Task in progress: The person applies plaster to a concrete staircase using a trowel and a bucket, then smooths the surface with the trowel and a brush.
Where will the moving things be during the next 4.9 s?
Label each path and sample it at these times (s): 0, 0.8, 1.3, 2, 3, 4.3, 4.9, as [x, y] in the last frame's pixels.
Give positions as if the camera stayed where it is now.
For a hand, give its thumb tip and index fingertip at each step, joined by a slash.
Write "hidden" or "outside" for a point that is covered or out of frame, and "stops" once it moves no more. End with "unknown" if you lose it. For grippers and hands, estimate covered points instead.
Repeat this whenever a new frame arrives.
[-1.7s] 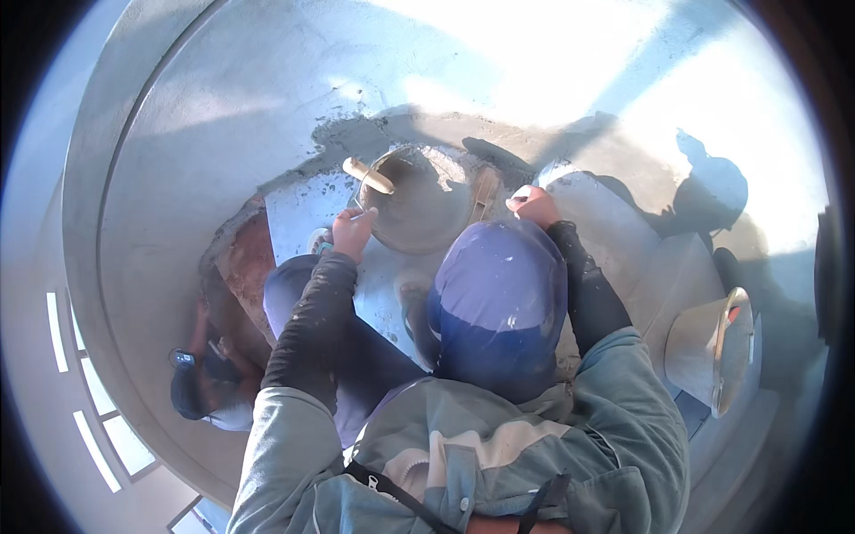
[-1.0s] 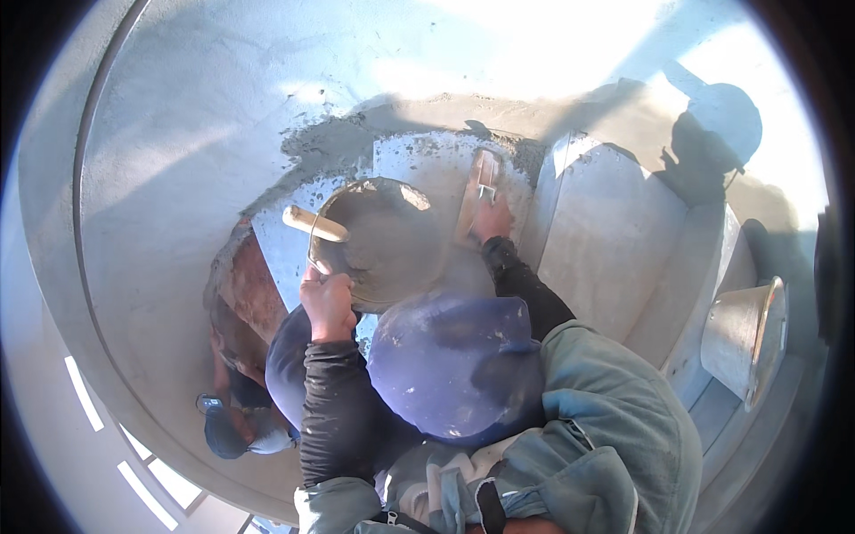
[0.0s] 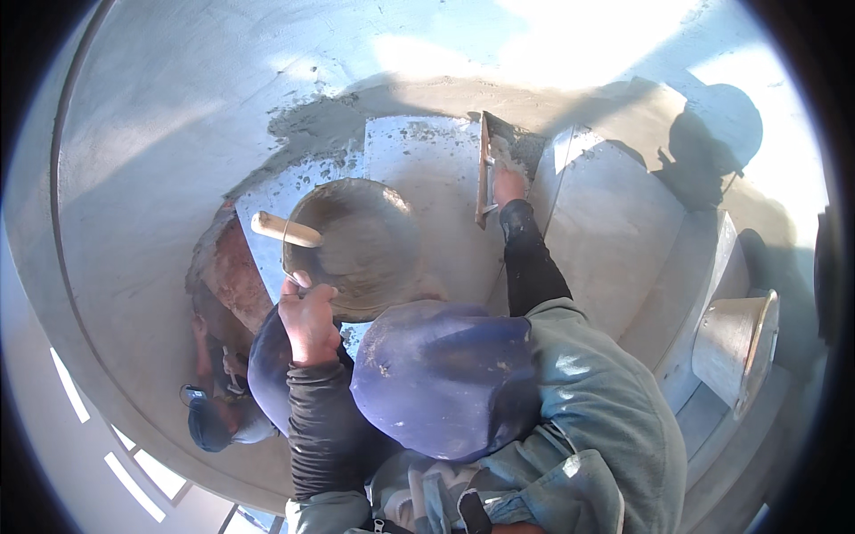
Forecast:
dark mortar bucket with wire handle: [353, 248] [347, 251] [357, 247] [348, 251] [381, 229] [366, 218] [376, 248]
pointed trowel with wooden handle: [302, 235] [299, 237] [308, 232] [299, 229] [354, 178] [410, 217] [406, 194]
rectangular wooden float: [485, 170] [484, 179] [497, 180] [518, 160] hidden hidden hidden
left hand: [328, 290]/[309, 283] [325, 290]/[305, 282] [327, 286]/[307, 278] [334, 276]/[315, 269] [351, 232]/[356, 225] [368, 246]/[366, 255] [363, 223]/[354, 237]
right hand: [489, 170]/[489, 175] [489, 180]/[486, 190] [494, 172]/[501, 182] [507, 173]/[526, 170] [641, 258]/[652, 270] [456, 206]/[448, 195] [449, 224]/[447, 217]

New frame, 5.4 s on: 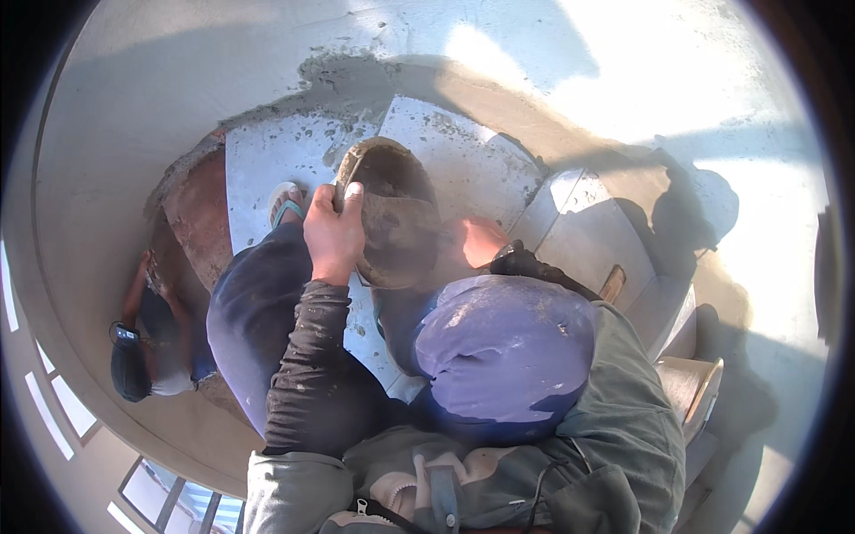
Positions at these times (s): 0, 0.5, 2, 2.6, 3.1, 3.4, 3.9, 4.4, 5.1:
pointed trowel with wooden handle: [417, 227] [546, 170] [512, 122] [527, 113] [490, 110] [477, 135] [532, 119] [489, 138] [528, 177]
left hand: [359, 188]/[342, 205] [346, 179]/[331, 201] [354, 175]/[337, 200] [357, 176]/[338, 199] [357, 176]/[337, 200] [355, 176]/[336, 201] [355, 175]/[333, 201] [353, 173]/[334, 199] [346, 174]/[330, 200]
right hand: [445, 246]/[452, 241] [556, 184]/[562, 190] [534, 135]/[543, 141] [559, 136]/[567, 133] [521, 129]/[527, 131] [510, 141]/[520, 139] [563, 138]/[571, 133] [530, 135]/[533, 132] [577, 191]/[580, 190]

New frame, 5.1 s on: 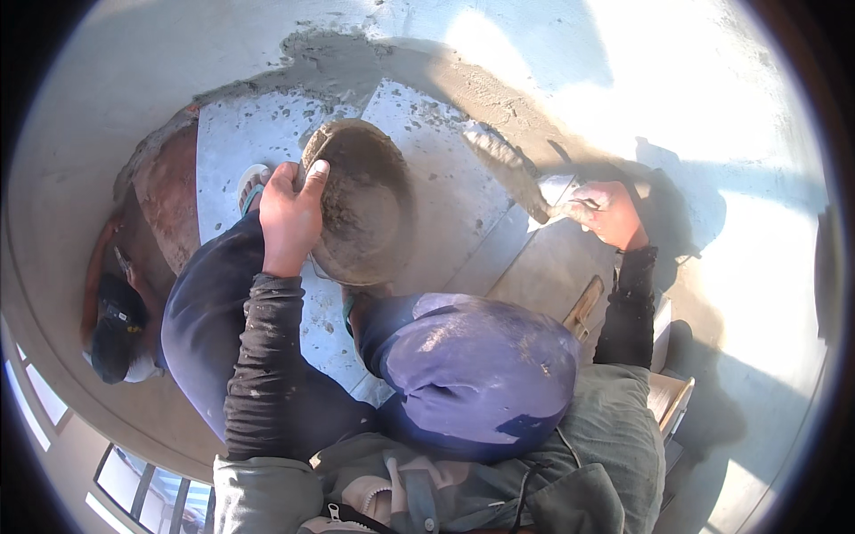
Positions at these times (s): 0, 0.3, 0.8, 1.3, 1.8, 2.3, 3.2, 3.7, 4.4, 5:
pointed trowel with wooden handle: [518, 180] [531, 144] [552, 122] [453, 117] [387, 203] [397, 211] [543, 161] [552, 173] [480, 180] [498, 154]
left hand: [321, 164]/[302, 192] [331, 161]/[310, 190] [318, 166]/[302, 195] [319, 163]/[303, 193] [326, 167]/[306, 195] [294, 173]/[298, 182] [309, 165]/[297, 194] [309, 162]/[295, 194] [311, 164]/[294, 194] [286, 170]/[284, 191]
right hand: [570, 202]/[572, 200] [561, 159]/[569, 151] [580, 155]/[592, 150] [495, 137]/[504, 140] [441, 222]/[445, 218] [458, 234]/[470, 237] [564, 174]/[575, 167] [589, 203]/[593, 198] [523, 216]/[522, 210] [502, 150]/[486, 142]

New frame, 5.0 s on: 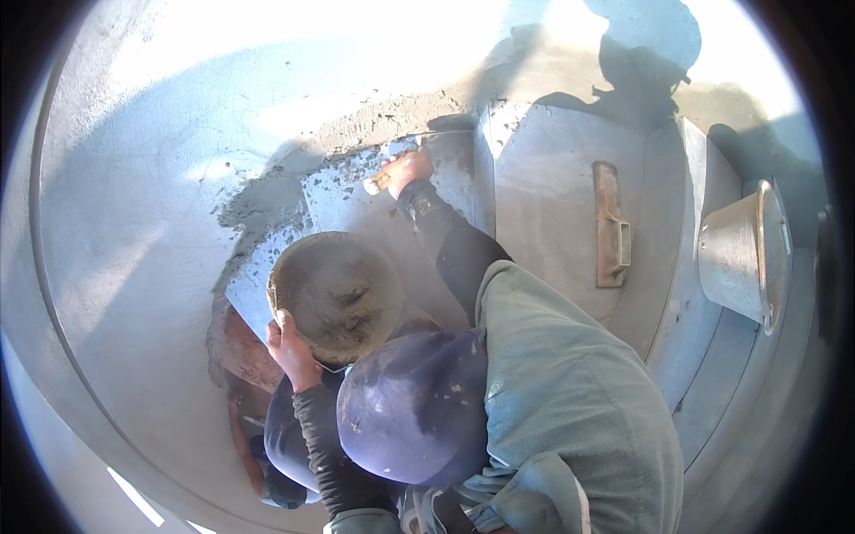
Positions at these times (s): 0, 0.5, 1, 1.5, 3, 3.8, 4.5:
pointed trowel with wooden handle: [425, 151] [458, 87] [442, 169] [458, 92] [418, 118] [405, 88] [353, 173]
left hand: [280, 311]/[290, 323] [285, 312]/[292, 321] [285, 308]/[296, 321] [286, 310]/[297, 323] [295, 300]/[304, 315] stops
right hand: [424, 144]/[407, 151] [431, 90]/[410, 96] [440, 168]/[427, 179] [445, 90]/[430, 98] [457, 120]/[465, 113] [449, 84]/[452, 63] [371, 152]/[378, 142]

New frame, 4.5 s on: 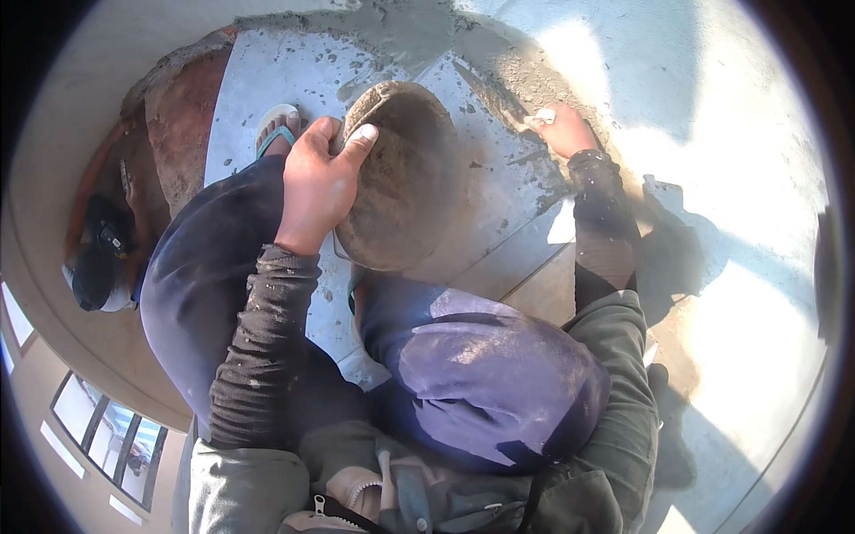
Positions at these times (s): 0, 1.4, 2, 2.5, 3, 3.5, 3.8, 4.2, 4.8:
pointed trowel with wooden handle: [500, 104] [516, 82] [480, 83] [491, 71] [496, 154] [431, 188] [484, 192] [535, 126] [579, 129]
left hand: [369, 130]/[351, 151] [371, 126]/[345, 152] [371, 126]/[354, 145] [369, 125]/[355, 145] [366, 125]/[347, 148] [362, 129]/[361, 132] [352, 127]/[354, 128] [354, 122]/[343, 144] [362, 126]/[344, 149]
right hand: [536, 119]/[543, 119] [545, 101]/[549, 100] [525, 95]/[525, 99] [522, 91]/[530, 90] [549, 192]/[556, 185] [473, 218]/[481, 218] [530, 210]/[533, 221] [563, 148]/[563, 150] [601, 160]/[606, 153]

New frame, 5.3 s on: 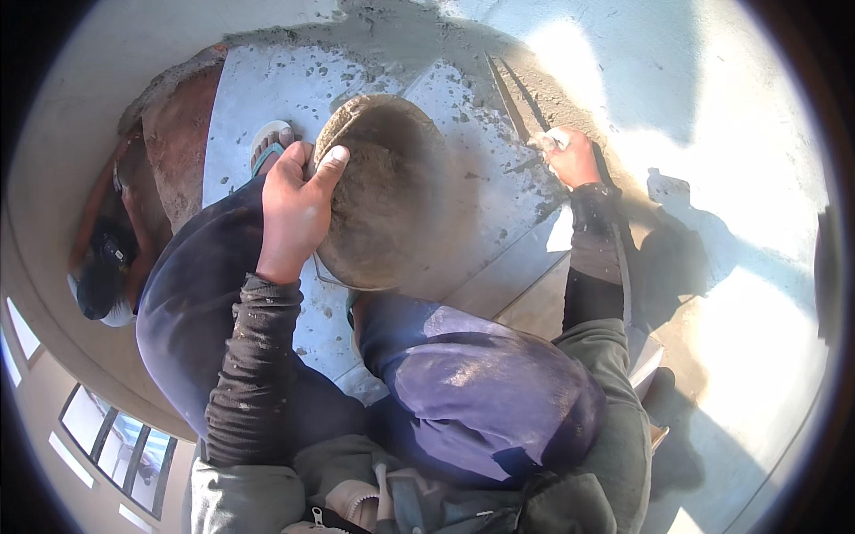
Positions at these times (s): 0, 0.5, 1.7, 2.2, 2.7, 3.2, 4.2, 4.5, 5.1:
dark mortar bucket with wire handle: [378, 192] [379, 190] [372, 192] [376, 190] [379, 191] [379, 191] [375, 186] [389, 190] [438, 225]
pointed trowel with wooden handle: [516, 112] [511, 115] [479, 92] [474, 132] [489, 100] [523, 97] [396, 206] [440, 234] [440, 234]
left hand: [335, 150]/[324, 172] [335, 147]/[323, 171] [329, 149]/[320, 172] [333, 150]/[322, 171] [332, 153]/[328, 170] [321, 153]/[324, 156] [301, 154]/[320, 158] [315, 158]/[329, 156] [297, 146]/[329, 156]
right hand: [539, 143]/[542, 141] [538, 141]/[546, 139] [509, 109]/[517, 107] [533, 137]/[535, 140] [520, 119]/[526, 118] [568, 148]/[567, 150] [383, 263]/[389, 243] [376, 282]/[379, 272] [480, 275]/[496, 280]

